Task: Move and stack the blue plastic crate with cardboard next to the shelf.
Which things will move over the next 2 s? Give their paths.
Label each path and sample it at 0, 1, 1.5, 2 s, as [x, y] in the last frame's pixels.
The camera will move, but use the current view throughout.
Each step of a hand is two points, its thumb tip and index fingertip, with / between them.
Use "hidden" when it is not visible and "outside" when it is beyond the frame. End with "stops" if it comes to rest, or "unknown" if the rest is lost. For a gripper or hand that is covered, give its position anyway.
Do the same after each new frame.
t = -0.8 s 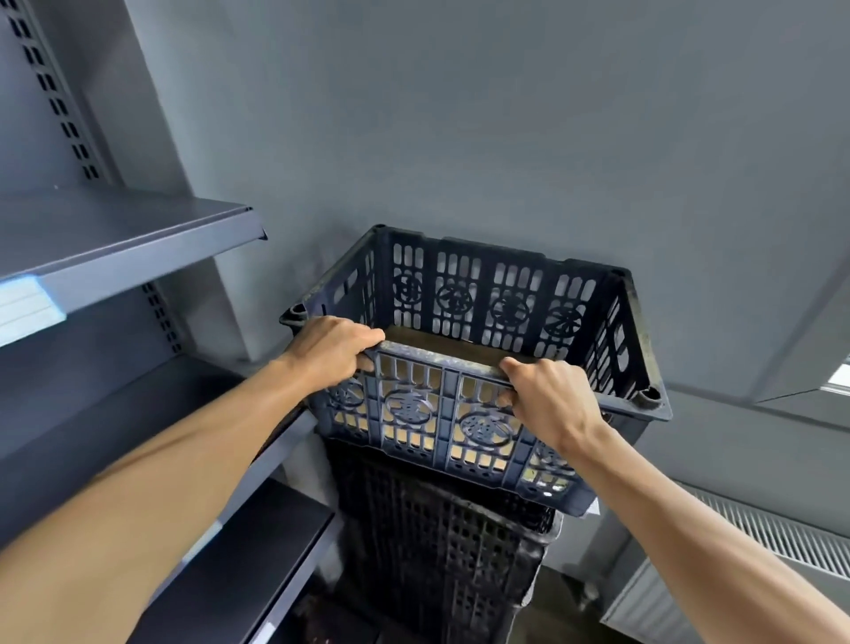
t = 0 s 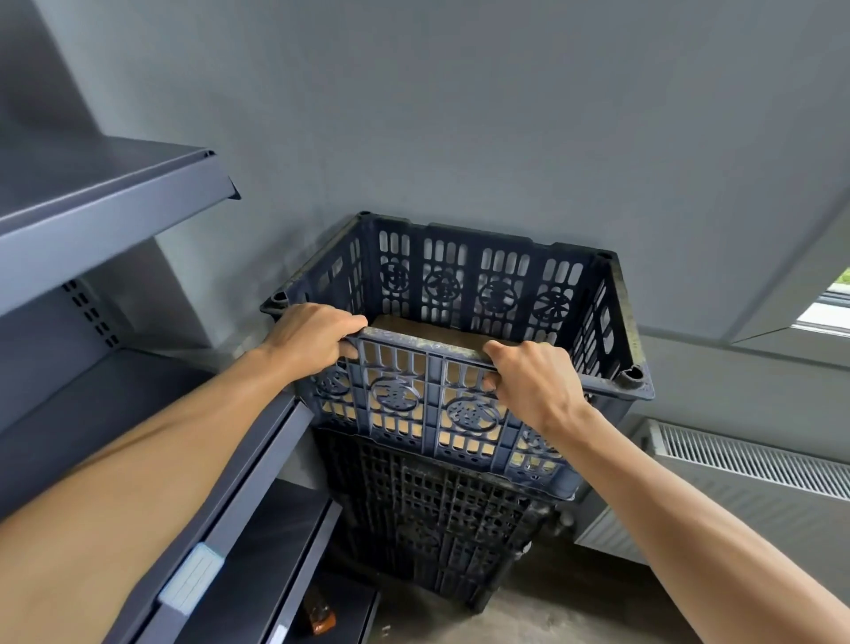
left hand: [350, 342]/[345, 337] [354, 349]/[353, 337] [349, 358]/[358, 335] [346, 365]/[371, 322]

